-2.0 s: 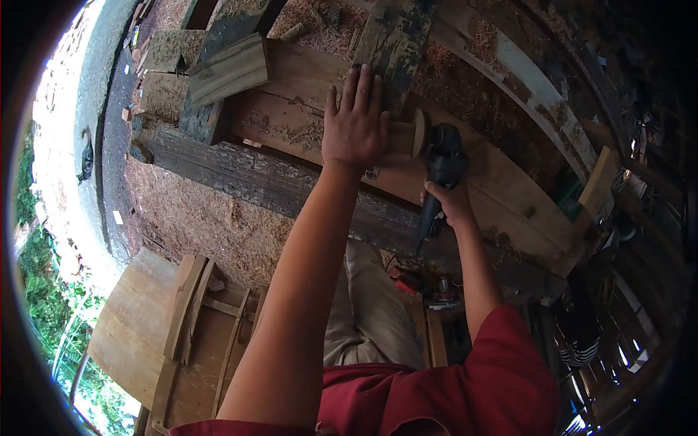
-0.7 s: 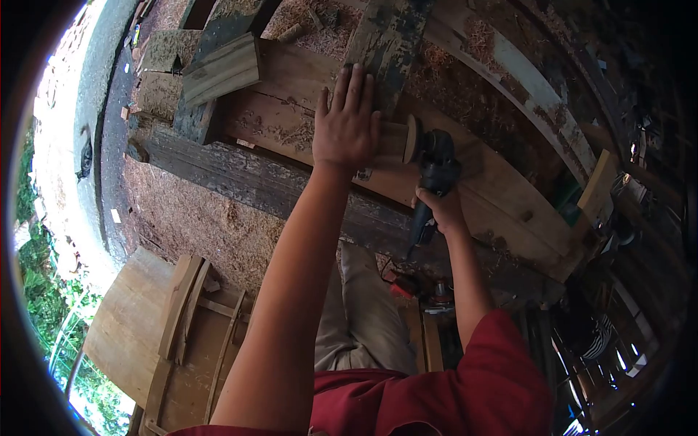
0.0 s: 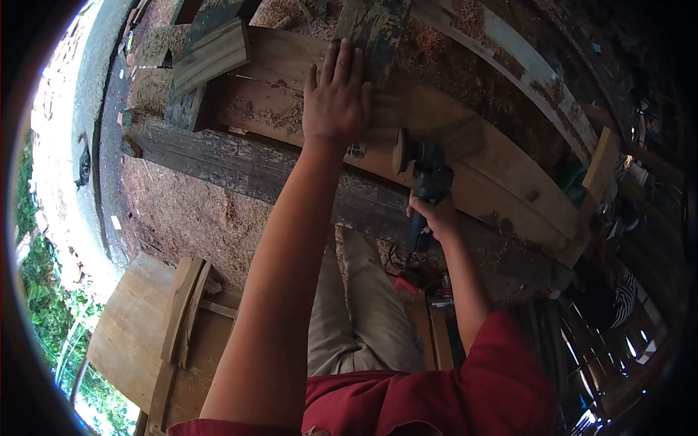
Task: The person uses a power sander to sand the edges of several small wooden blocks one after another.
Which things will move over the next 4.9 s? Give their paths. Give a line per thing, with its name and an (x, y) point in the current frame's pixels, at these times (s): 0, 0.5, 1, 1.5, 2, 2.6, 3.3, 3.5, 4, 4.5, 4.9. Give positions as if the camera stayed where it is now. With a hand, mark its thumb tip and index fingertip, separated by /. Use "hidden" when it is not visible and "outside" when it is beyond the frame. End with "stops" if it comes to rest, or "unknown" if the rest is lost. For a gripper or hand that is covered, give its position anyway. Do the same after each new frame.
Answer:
black power sander with round disc: (432, 182) (446, 235) (453, 248) (449, 249) (446, 244) (437, 239) (438, 206) (428, 203) (424, 192) (431, 180) (434, 178)
small wooden block: (377, 120) (374, 126) (371, 179) (369, 163) (362, 111) (368, 123) (384, 129) (380, 129) (384, 129) stops
left hand: (366, 82)/(357, 48) (384, 146)/(379, 83) (352, 194)/(360, 145) (353, 128)/(349, 112) (332, 103)/(328, 63) (348, 130)/(384, 98) (394, 94)/(392, 60) (393, 85)/(384, 47) (390, 86)/(387, 50) (388, 81)/(385, 49) (384, 82)/(384, 50)
right hand: (411, 200)/(413, 193) (424, 250)/(430, 238) (430, 263)/(436, 250) (426, 264)/(433, 253) (423, 260)/(430, 245) (416, 250)/(423, 236) (417, 220)/(422, 209) (409, 218)/(413, 208) (405, 209)/(409, 201) (412, 200)/(416, 190) (411, 197)/(417, 191)

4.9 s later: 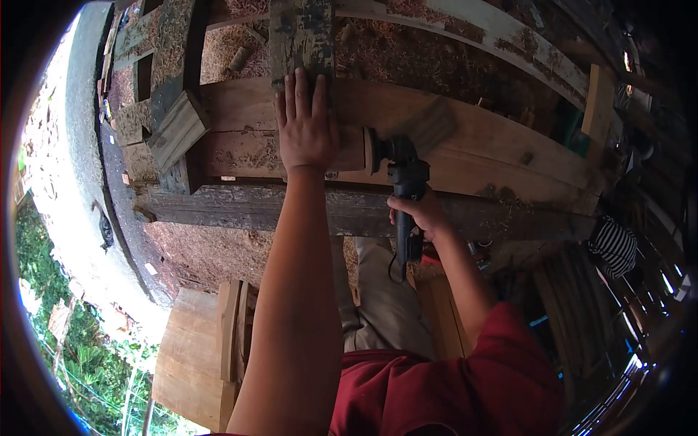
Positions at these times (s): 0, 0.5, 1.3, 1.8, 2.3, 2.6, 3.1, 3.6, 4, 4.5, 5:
black power sander with round disc: (409, 178) (408, 169) (408, 164) (407, 174) (405, 193) stops
right hand: (389, 202)/(396, 193) (388, 194)/(395, 187) (388, 187)/(395, 183) (387, 199)/(395, 192) (386, 217)/(393, 212) stops

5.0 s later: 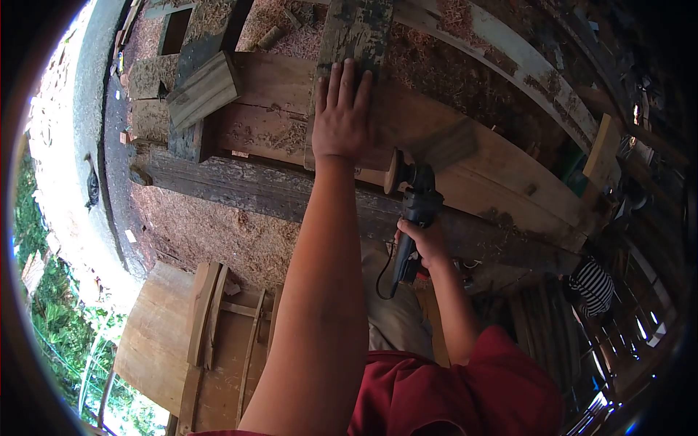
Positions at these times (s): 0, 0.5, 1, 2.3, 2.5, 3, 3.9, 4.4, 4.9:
black power sander with round disc: (421, 204) (419, 211) (421, 209) (422, 194) (424, 190) (426, 181) (426, 187) (425, 187) (428, 177)
right hand: (399, 223)/(404, 218) (396, 230)/(403, 226) (397, 229)/(402, 226) (399, 214)/(404, 210) (402, 210)/(406, 206) (404, 202)/(411, 195) (403, 209)/(409, 201) (401, 207)/(409, 199) (405, 196)/(412, 190)

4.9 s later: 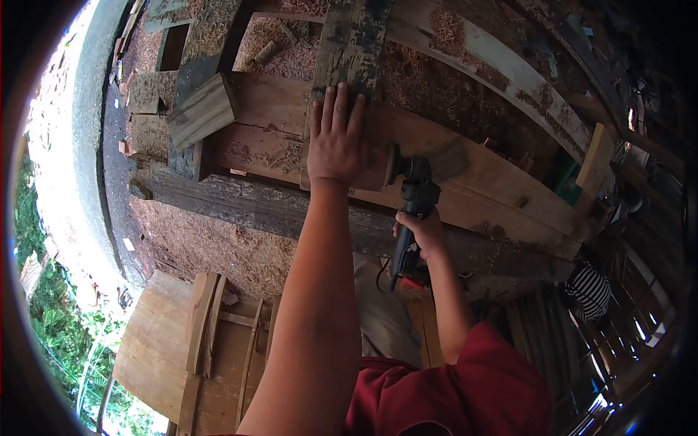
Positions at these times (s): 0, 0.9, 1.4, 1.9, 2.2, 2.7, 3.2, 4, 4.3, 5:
black power sander with round disc: (420, 196) (414, 214) (420, 194) (410, 232) (428, 246) (443, 275) (444, 282) (405, 259) (381, 248) (383, 223)
small wooden block: (369, 170) (371, 170) (372, 167) (369, 170) (368, 174) (369, 173) (368, 207) (333, 169) (336, 165) (325, 177)
left hand: (363, 131)/(360, 93) (362, 131)/(360, 94) (362, 132)/(360, 93) (364, 132)/(361, 94) (364, 132)/(362, 96) (371, 192)/(381, 148) (354, 203)/(365, 185) (308, 163)/(293, 135) (305, 198)/(291, 181) (322, 211)/(286, 169)
right hand: (398, 215)/(404, 209) (392, 233)/(400, 224) (399, 216)/(405, 208) (388, 250)/(395, 241) (407, 258)/(412, 251) (430, 291)/(428, 269) (428, 302)/(427, 281) (383, 280)/(404, 262) (362, 273)/(385, 256) (365, 252)/(388, 233)

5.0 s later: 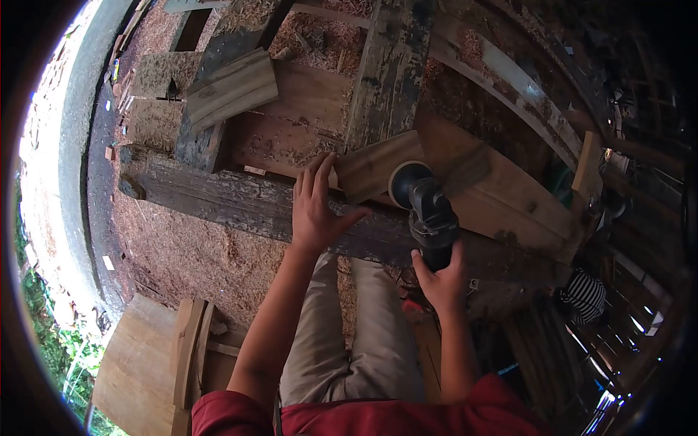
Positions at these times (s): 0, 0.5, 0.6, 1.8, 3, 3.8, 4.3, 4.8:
black power sander with round disc: (433, 220) (431, 210) (434, 205) (442, 186) (428, 210) (496, 227) (473, 228) (434, 222)
left hand: (368, 208)/(335, 156) (354, 203)/(335, 153) (353, 202)/(335, 152) (354, 204)/(334, 153) (357, 203)/(335, 155) (388, 228)/(365, 181) (370, 213)/(349, 164) (364, 215)/(336, 179)
right hand: (415, 252)/(438, 231) (416, 241)/(439, 216) (418, 236)/(440, 210) (423, 219)/(444, 195) (423, 241)/(441, 217) (479, 251)/(493, 240) (458, 255)/(475, 238) (430, 253)/(449, 226)

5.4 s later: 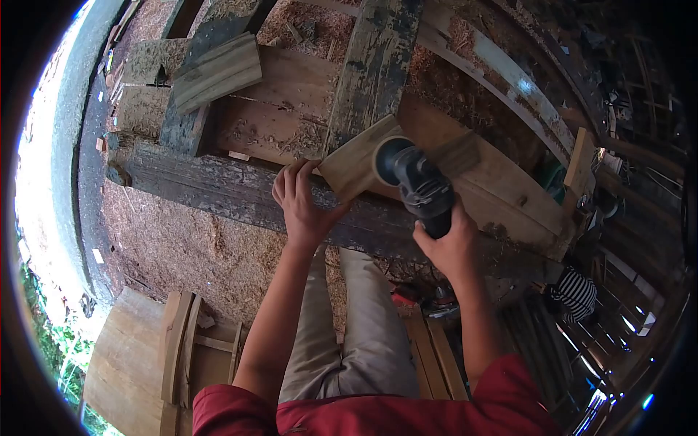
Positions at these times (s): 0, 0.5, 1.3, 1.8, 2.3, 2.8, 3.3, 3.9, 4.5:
black power sander with round disc: (426, 192) (419, 183) (435, 165) (439, 176) (487, 192) (456, 228) (447, 215) (434, 210) (443, 190)
small wooden block: (360, 158) (356, 160) (362, 161) (363, 161) (368, 153) (400, 155) stops
left hand: (343, 199)/(317, 160) (344, 198)/(315, 160) (344, 198)/(316, 159) (346, 198)/(320, 159) (337, 187)/(324, 133) (401, 122)/(392, 85) (398, 117)/(393, 76) (393, 116)/(388, 76) (387, 116)/(381, 76)
right hand: (415, 224)/(434, 201) (411, 213)/(429, 188) (419, 199)/(439, 175) (425, 209)/(443, 186) (466, 213)/(475, 197) (449, 246)/(442, 236) (435, 236)/(433, 223) (421, 234)/(423, 218) (430, 215)/(431, 202)

